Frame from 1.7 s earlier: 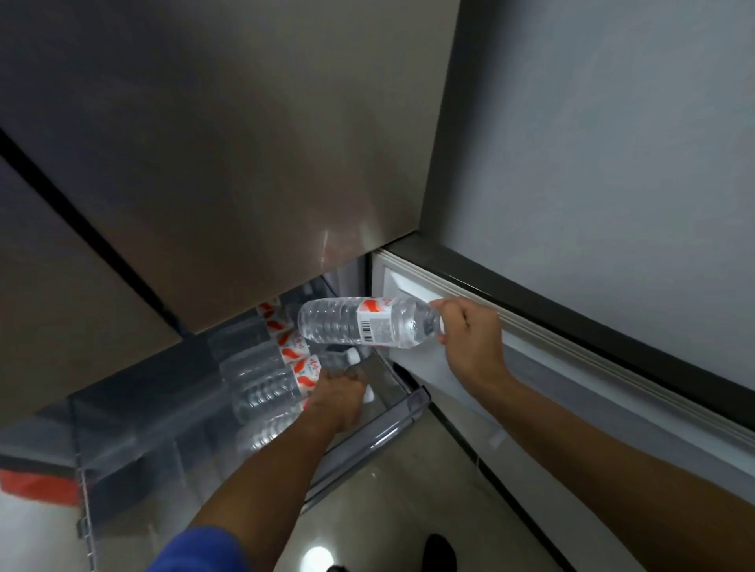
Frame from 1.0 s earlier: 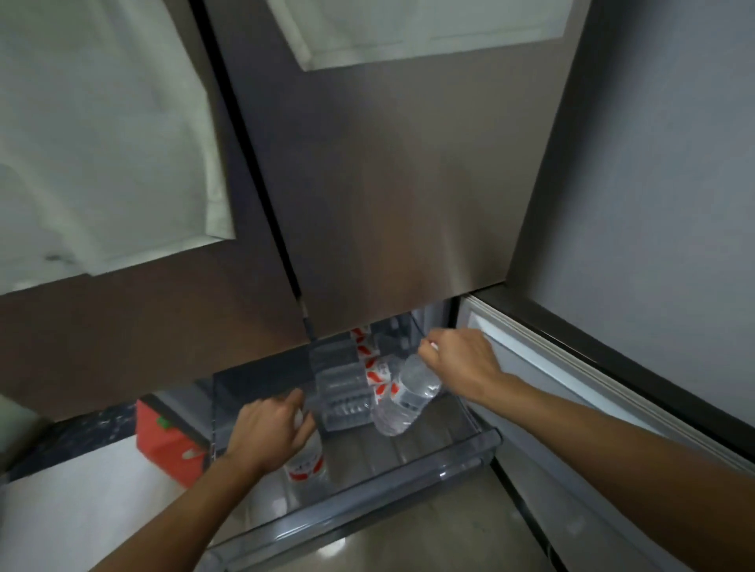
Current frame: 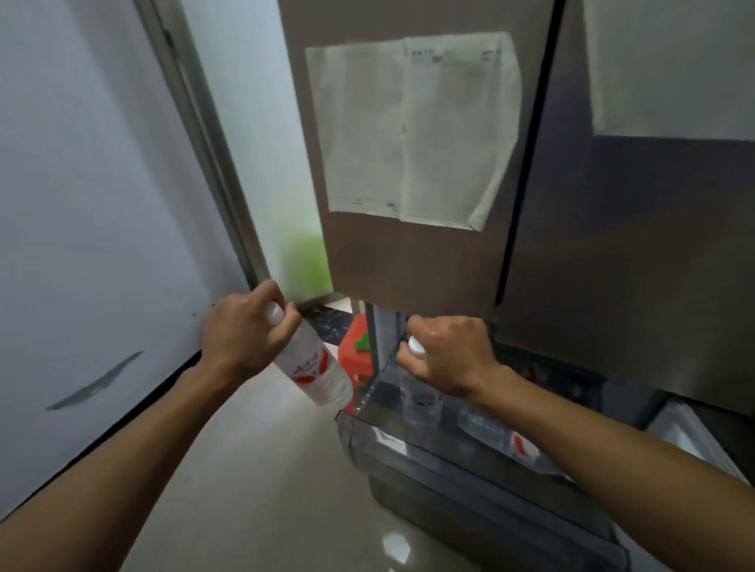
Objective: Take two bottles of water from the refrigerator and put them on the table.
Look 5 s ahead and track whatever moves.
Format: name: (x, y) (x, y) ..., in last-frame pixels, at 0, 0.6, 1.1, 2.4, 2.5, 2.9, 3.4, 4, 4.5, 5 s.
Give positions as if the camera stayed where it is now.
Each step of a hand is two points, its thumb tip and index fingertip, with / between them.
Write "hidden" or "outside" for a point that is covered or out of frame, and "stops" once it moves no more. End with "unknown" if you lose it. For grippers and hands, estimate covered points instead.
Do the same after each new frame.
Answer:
clear water bottle with red and white label: (421, 384) outside outside outside outside outside outside outside hidden hidden
clear water bottle with red and white label: (309, 360) outside outside hidden outside outside outside outside hidden hidden
left hand: (295, 305)/(277, 311) outside outside unknown
right hand: (406, 345)/(427, 345) outside outside outside outside outside outside outside outside outside

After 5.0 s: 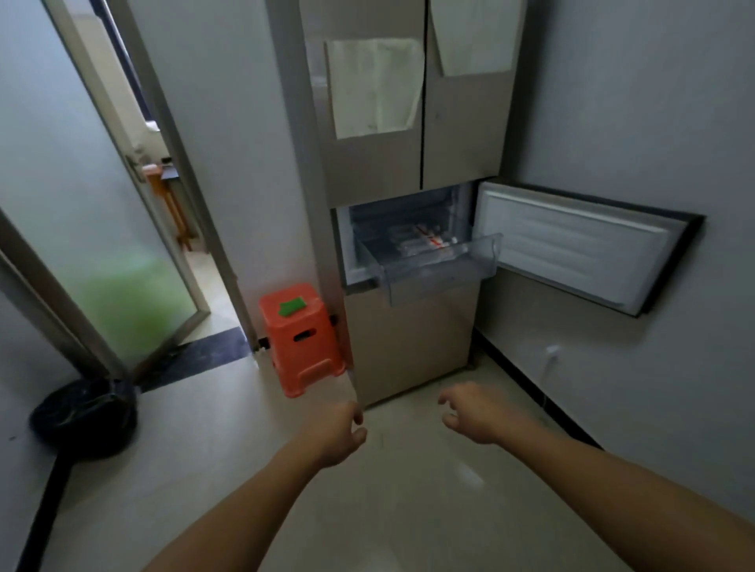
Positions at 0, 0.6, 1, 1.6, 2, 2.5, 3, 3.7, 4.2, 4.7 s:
clear water bottle with red and white label: hidden (435, 251) (435, 251) (433, 249) (427, 252) (415, 250) (407, 260) (402, 236) (389, 234) (399, 212)
clear water bottle with red and white label: hidden (428, 244) (428, 244) (428, 244) (428, 244) (424, 244) (425, 253) (422, 229) (423, 226) (431, 193)
left hand: (366, 428)/(359, 420) (417, 265)/(416, 265) (411, 240)/(410, 242) (406, 240)/(403, 242) (405, 254)/(400, 256) (401, 259)/(394, 261) (430, 262)/(433, 256) (408, 235)/(403, 232) (389, 219)/(379, 225) (386, 186)/(372, 198)
right hand: (441, 414)/(437, 398) (471, 281)/(471, 281) (458, 223)/(458, 224) (451, 246)/(452, 247) (446, 255)/(442, 252) (433, 232)/(432, 235) (449, 244)/(445, 242) (425, 223)/(427, 221) (419, 211)/(421, 211) (423, 171)/(423, 174)

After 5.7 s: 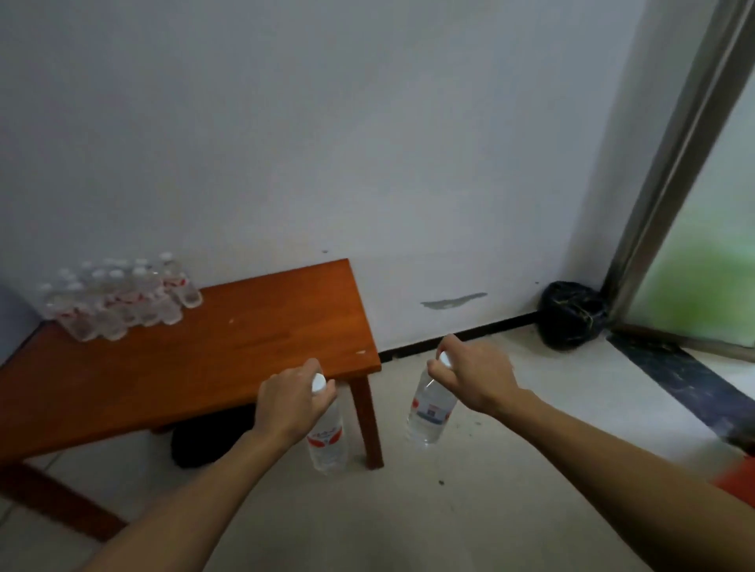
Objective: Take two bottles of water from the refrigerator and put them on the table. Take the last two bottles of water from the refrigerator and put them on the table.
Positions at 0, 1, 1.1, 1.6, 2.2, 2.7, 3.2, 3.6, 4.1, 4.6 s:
clear water bottle with red and white label: (324, 429) (141, 341) (131, 324) (148, 280) (159, 276) (138, 272) hidden hidden hidden hidden
clear water bottle with red and white label: (432, 403) (205, 305) (188, 296) (170, 265) (170, 264) (150, 261) hidden hidden hidden hidden
left hand: (337, 378)/(323, 383) (140, 315)/(130, 319) (134, 304)/(124, 306) (149, 270)/(147, 270) (163, 269)/(162, 261) (157, 283)/(163, 279) (264, 334)/(273, 331) (430, 492)/(446, 482) outside outside
right hand: (427, 357)/(443, 352) (195, 285)/(209, 282) (185, 280)/(198, 277) (175, 259)/(182, 255) (178, 266)/(177, 258) (189, 283)/(196, 277) (293, 346)/(309, 341) outside outside unknown

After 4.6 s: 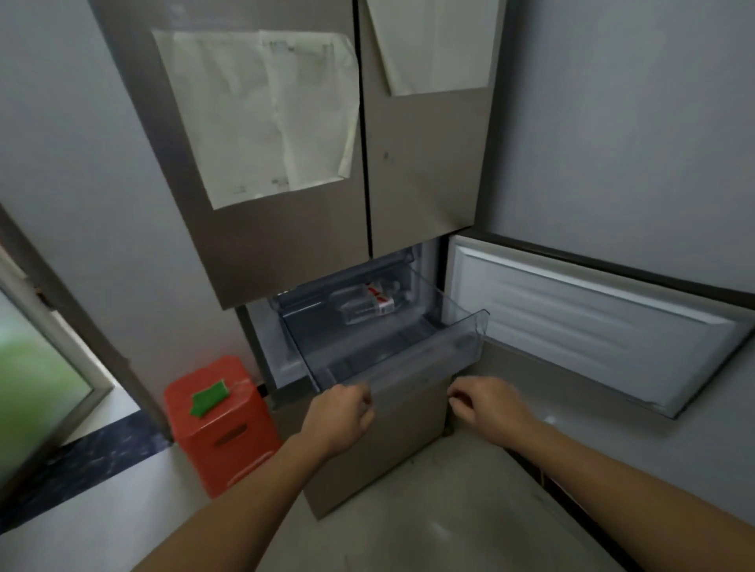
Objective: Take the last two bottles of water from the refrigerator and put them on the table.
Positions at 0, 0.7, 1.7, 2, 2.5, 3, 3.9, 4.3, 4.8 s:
clear water bottle with red and white label: (373, 309) (373, 309) (375, 320) (379, 317) (379, 317) (375, 317) (376, 300) (391, 303) (334, 297)
clear water bottle with red and white label: (365, 294) (365, 294) (365, 294) (365, 294) (376, 301) (390, 309) (402, 299) (411, 303) (375, 293)
left hand: (371, 405)/(369, 403) (361, 339)/(358, 338) (354, 360)/(345, 361) (369, 348)/(360, 349) (380, 348)/(372, 347) (404, 336)/(391, 355) (368, 300)/(353, 301) (382, 290)/(366, 291) (298, 272)/(283, 290)
right hand: (451, 399)/(448, 396) (413, 297)/(412, 291) (370, 339)/(380, 334) (393, 295)/(393, 295) (390, 292)/(389, 295) (414, 313)/(411, 300) (408, 280)/(406, 277) (411, 281)/(411, 274) (359, 259)/(360, 255)

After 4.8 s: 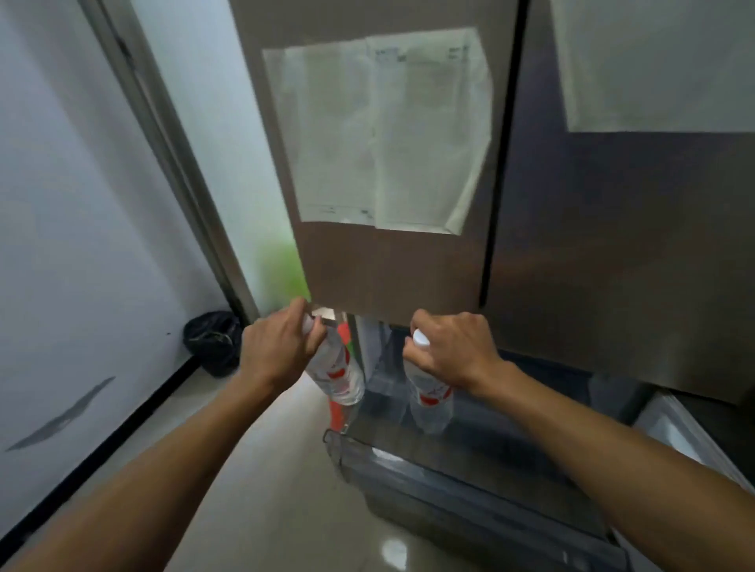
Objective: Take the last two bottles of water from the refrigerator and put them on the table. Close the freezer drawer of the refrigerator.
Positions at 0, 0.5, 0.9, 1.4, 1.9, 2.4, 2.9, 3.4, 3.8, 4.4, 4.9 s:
clear water bottle with red and white label: (334, 364) outside outside outside hidden hidden hidden hidden hidden hidden hidden
clear water bottle with red and white label: (428, 387) (80, 510) outside outside outside outside outside outside outside hidden hidden
left hand: (322, 316)/(299, 325) outside outside outside unknown
right hand: (409, 339)/(426, 334) (11, 467)/(49, 440) outside outside outside outside outside outside outside outside outside

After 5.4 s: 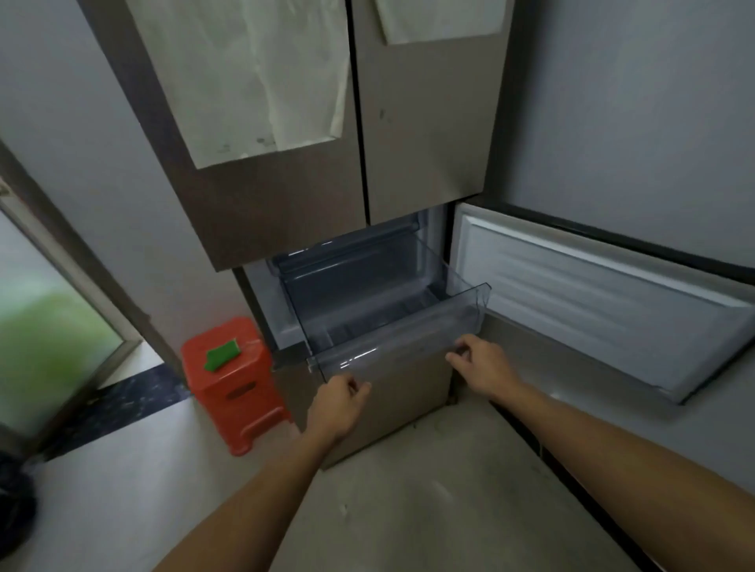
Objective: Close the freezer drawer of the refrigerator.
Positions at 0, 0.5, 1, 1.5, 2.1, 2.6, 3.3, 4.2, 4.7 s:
clear plastic freezer drawer: (380, 307) (380, 311) (369, 282) (356, 277) (362, 265) (346, 267) (346, 267) (346, 267) hidden
freezer door with white inner lining: (590, 301) (590, 301) (590, 301) (590, 301) (590, 301) (590, 301) (577, 333) (396, 308) (373, 292)
left hand: (369, 385)/(360, 400) (349, 342)/(367, 351) (325, 294)/(339, 297) (321, 280)/(319, 282) (336, 281)/(344, 281) (426, 246)/(430, 249) (473, 296)/(475, 302) (294, 320)/(273, 317) (250, 250)/(202, 245)
right hand: (447, 355)/(456, 348) (469, 297)/(458, 307) (431, 260)/(423, 265) (412, 250)/(404, 251) (415, 247)/(414, 254) (514, 198)/(511, 200) (605, 253)/(601, 261) (371, 295)/(366, 287) (327, 270)/(331, 263)

